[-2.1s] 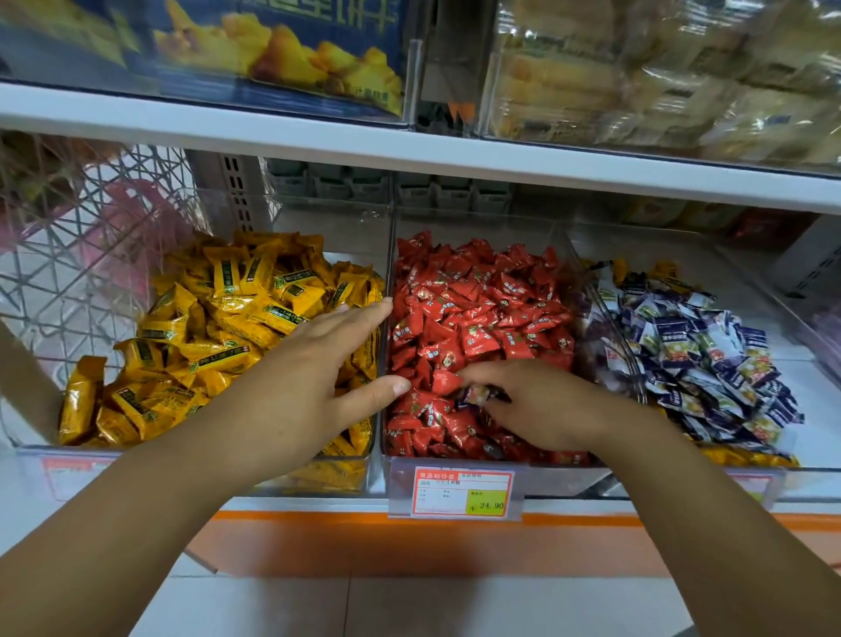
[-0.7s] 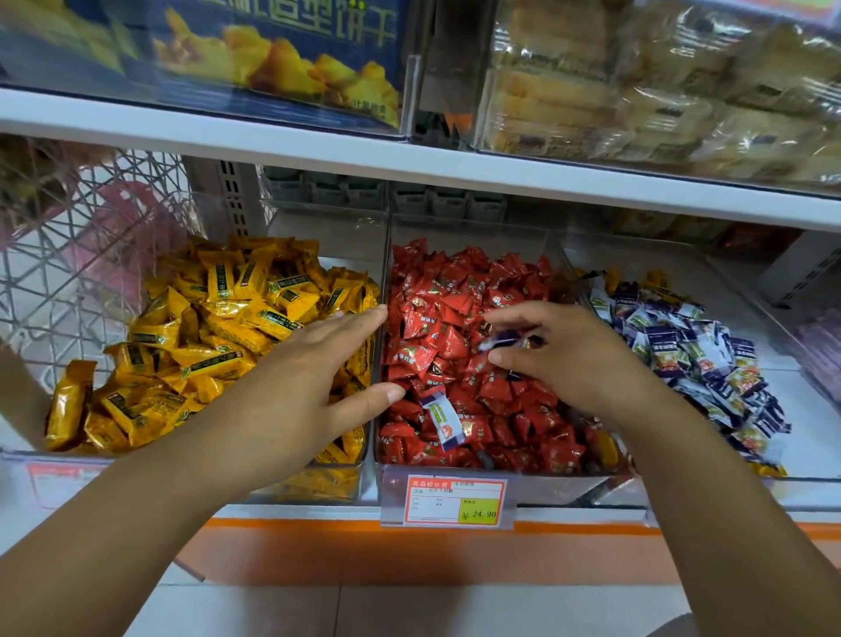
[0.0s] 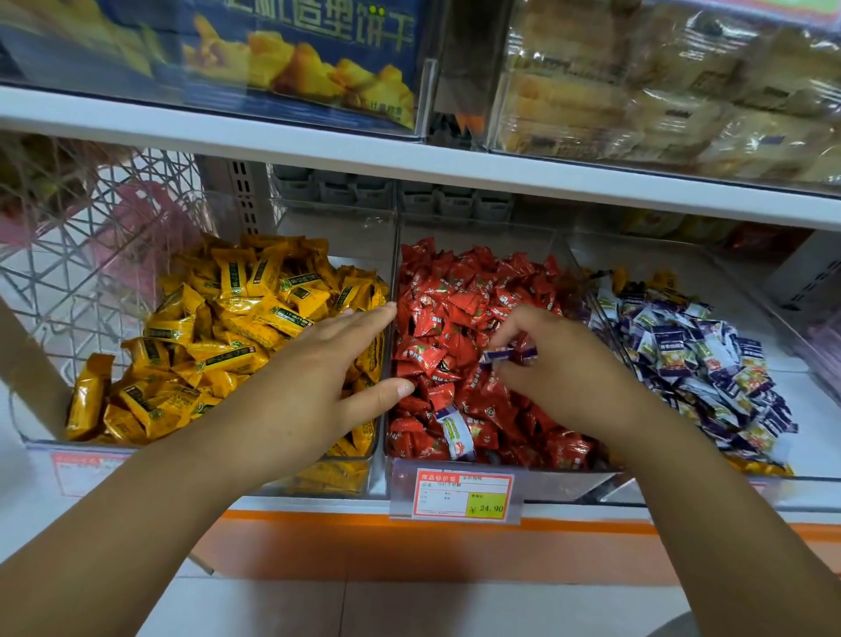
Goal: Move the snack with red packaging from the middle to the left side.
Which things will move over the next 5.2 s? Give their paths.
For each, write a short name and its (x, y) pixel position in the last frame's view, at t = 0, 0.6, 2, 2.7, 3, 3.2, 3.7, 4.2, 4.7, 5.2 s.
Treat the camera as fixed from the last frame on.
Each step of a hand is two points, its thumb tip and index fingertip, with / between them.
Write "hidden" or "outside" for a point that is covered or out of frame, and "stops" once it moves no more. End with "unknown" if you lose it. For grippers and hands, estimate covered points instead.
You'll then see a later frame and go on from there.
navy and white candy packet: (455, 432) (466, 431) hidden hidden (471, 322) (460, 284) (467, 387) (467, 387) (467, 387) (474, 433)
yellow wrapped snack bar: hidden hidden hidden hidden hidden (464, 323) (455, 336) (457, 334) (313, 305) (295, 307)
left hand: (411, 386)/(409, 285) (413, 388)/(407, 286) (410, 387)/(405, 284) (411, 387)/(408, 284) (409, 389)/(407, 286) (406, 387)/(404, 283) (411, 386)/(408, 284) (428, 371)/(422, 285) (327, 304)/(309, 255) (406, 359)/(402, 287)
right hand: (488, 359)/(492, 349) (441, 450)/(452, 425) (468, 467)/(436, 419) (465, 437)/(436, 398) (453, 331)/(455, 299) (457, 286)/(471, 234) (465, 346)/(457, 312) (457, 345)/(445, 325) (477, 430)/(459, 402) (473, 407)/(474, 409)

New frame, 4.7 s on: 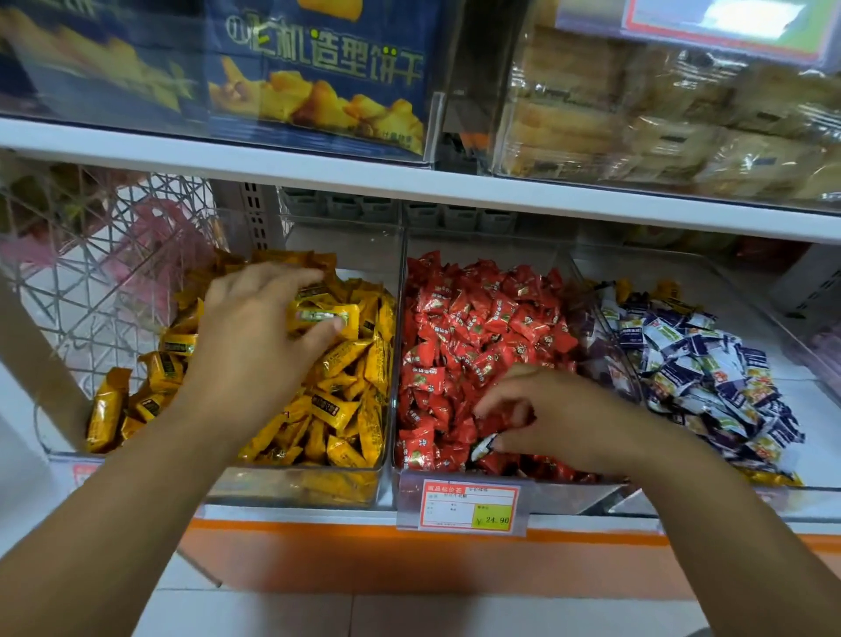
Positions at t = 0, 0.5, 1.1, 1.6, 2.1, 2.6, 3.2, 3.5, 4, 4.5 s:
navy and white candy packet: (484, 447) (482, 444) (502, 417) (502, 418) (502, 418) hidden hidden hidden hidden hidden
left hand: (338, 317)/(320, 270) (416, 372)/(411, 300) (419, 374)/(415, 302) (417, 373)/(416, 302) (418, 378)/(413, 306) (429, 377)/(417, 299) (435, 370)/(421, 295) (424, 388)/(423, 301) (414, 387)/(421, 313) (417, 391)/(429, 318)
right hand: (485, 442)/(467, 413) (481, 418)/(482, 420) (503, 417)/(495, 397) (513, 473)/(478, 461) (492, 409)/(479, 390) (582, 356)/(562, 308) (467, 422)/(456, 387) (471, 400)/(478, 312) (443, 393)/(438, 353) (426, 412)/(415, 399)

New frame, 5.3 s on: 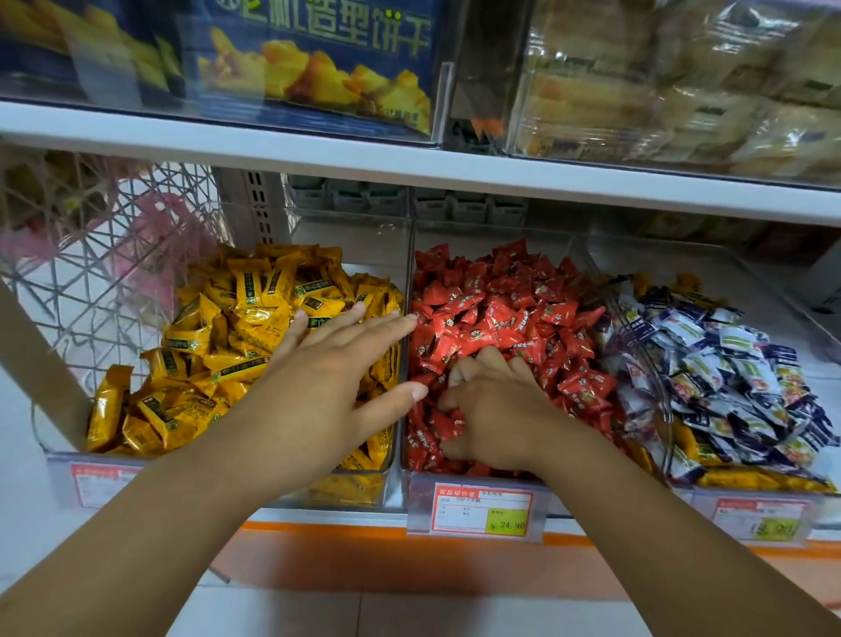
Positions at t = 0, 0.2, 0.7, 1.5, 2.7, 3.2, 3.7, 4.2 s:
navy and white candy packet: hidden (444, 437) (457, 382) (717, 343) hidden hidden hidden hidden
left hand: (423, 387)/(425, 306) (426, 394)/(427, 311) (418, 389)/(428, 312) (419, 398)/(423, 309) (364, 395)/(381, 327) (422, 397)/(421, 313) stops
right hand: (428, 436)/(431, 408) (427, 446)/(425, 410) (454, 392)/(449, 372) (699, 334)/(699, 327) (432, 467)/(412, 417) (429, 465)/(401, 400) (471, 333)/(468, 300) (519, 345)/(509, 320)

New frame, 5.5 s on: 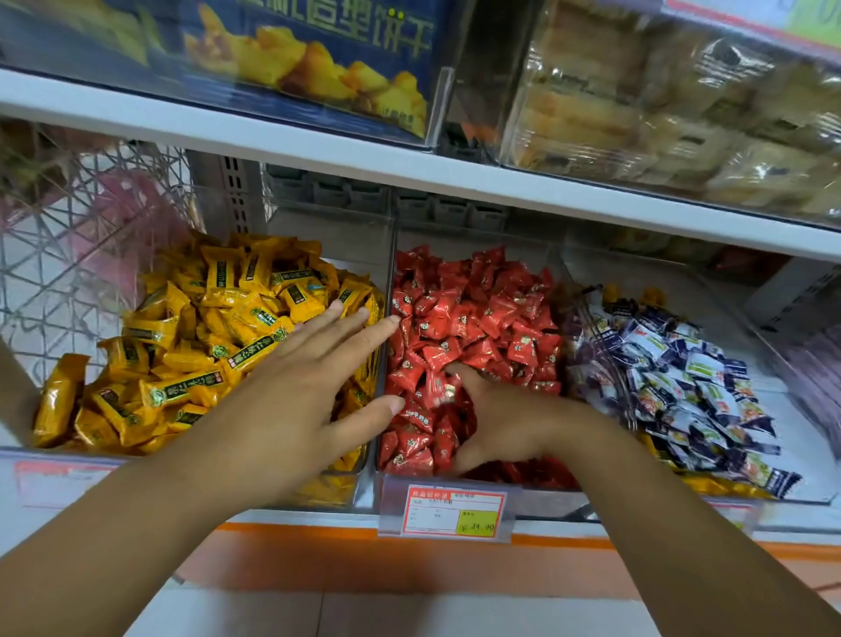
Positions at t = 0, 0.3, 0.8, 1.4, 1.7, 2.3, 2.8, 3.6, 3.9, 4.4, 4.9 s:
yellow wrapped snack bar: hidden hidden (472, 345) (427, 343) (436, 337) (304, 297) stops
navy and white candy packet: hidden hidden (487, 346) (423, 381) (423, 381) (424, 370) (457, 320) (450, 365) hidden hidden hidden
navy and white candy packet: hidden hidden hidden (419, 312) (419, 312) (419, 312) (419, 312) (427, 385) (422, 385) (634, 295) (670, 303)
left hand: (399, 409)/(410, 313) (402, 410)/(412, 316) (400, 411)/(407, 312) (397, 411)/(407, 309) (421, 403)/(410, 304) (329, 302)/(311, 247) (394, 368)/(384, 298) (400, 373)/(390, 289) (404, 375)/(396, 289) (414, 365)/(400, 286) (419, 371)/(409, 285)
right hand: (447, 471)/(441, 357) (448, 461)/(439, 375) (465, 366)/(466, 329) (480, 344)/(459, 322) (438, 350)/(435, 322) (404, 391)/(417, 341) (450, 323)/(440, 299) (432, 371)/(415, 353) (406, 393)/(400, 363) (602, 302)/(607, 280) (621, 307)/(628, 289)

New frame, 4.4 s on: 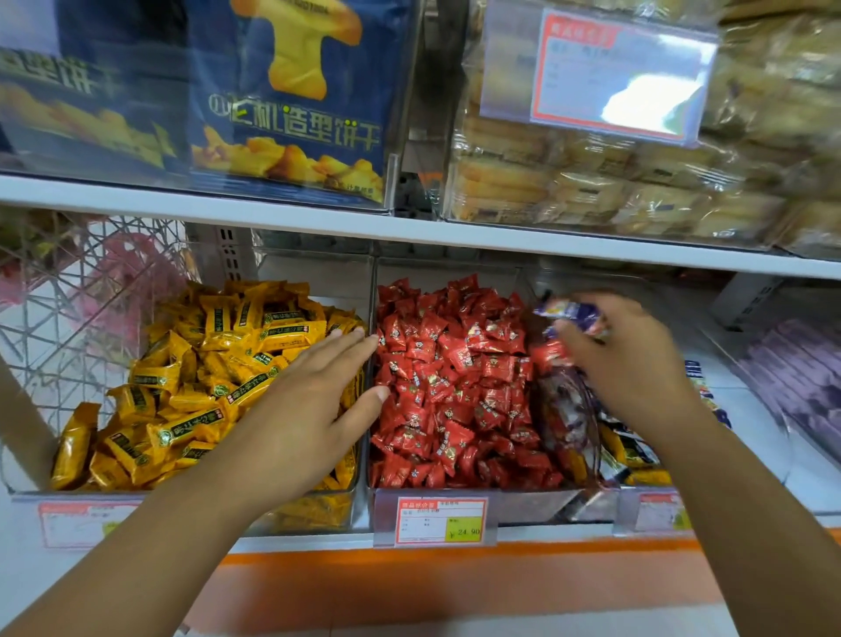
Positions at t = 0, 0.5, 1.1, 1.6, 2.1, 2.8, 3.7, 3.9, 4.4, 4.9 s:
navy and white candy packet: (572, 313) (601, 316) (619, 340) hidden hidden hidden hidden hidden hidden hidden
handful of red wrapped candies: hidden hidden hidden (459, 435) (475, 320) hidden hidden hidden hidden hidden
right hand: (560, 318)/(565, 299) (578, 322)/(583, 305) (588, 338)/(625, 310) (446, 494)/(445, 393) (443, 352)/(451, 329) (438, 410)/(458, 351) (441, 391)/(461, 342) (452, 405)/(460, 356) (428, 323)/(438, 298) (482, 355)/(463, 304)

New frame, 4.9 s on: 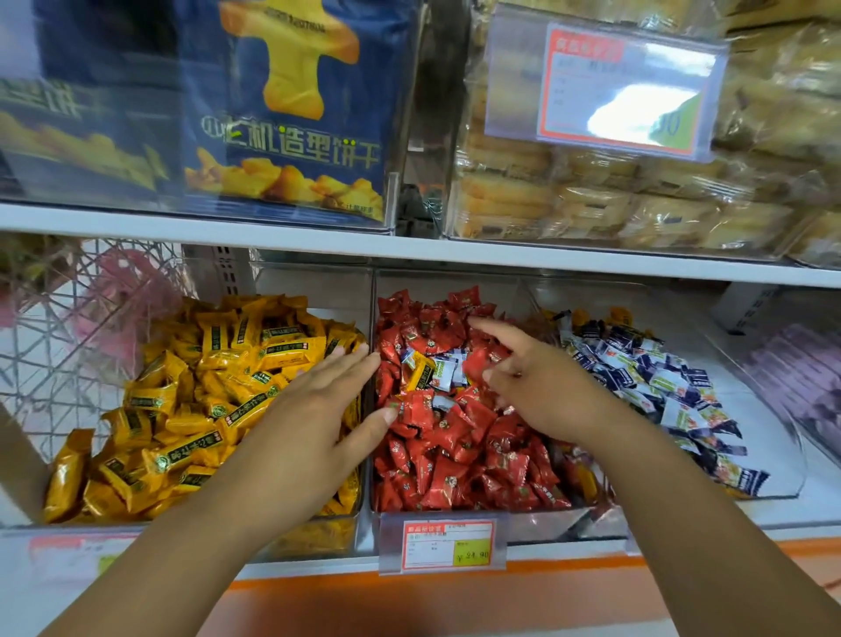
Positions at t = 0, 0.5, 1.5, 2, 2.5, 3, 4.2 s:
yellow wrapped snack bar: (420, 373) (420, 373) (420, 373) (420, 373) (422, 388) (456, 391) (314, 355)
navy and white candy packet: (448, 369) (457, 364) (611, 322) hidden hidden hidden hidden
yellow wrapped snack bar: hidden hidden (470, 398) (468, 394) (426, 412) (462, 423) (450, 360)
left hand: (402, 405)/(384, 339) (398, 411)/(386, 337) (397, 403)/(387, 332) (404, 407)/(388, 338) (393, 415)/(378, 331) (409, 412)/(403, 332) (354, 358)/(350, 322)
right hand: (484, 368)/(463, 317) (440, 373)/(436, 342) (597, 320)/(594, 308) (453, 406)/(463, 371) (429, 400)/(405, 374) (451, 405)/(433, 378) (455, 372)/(441, 349)

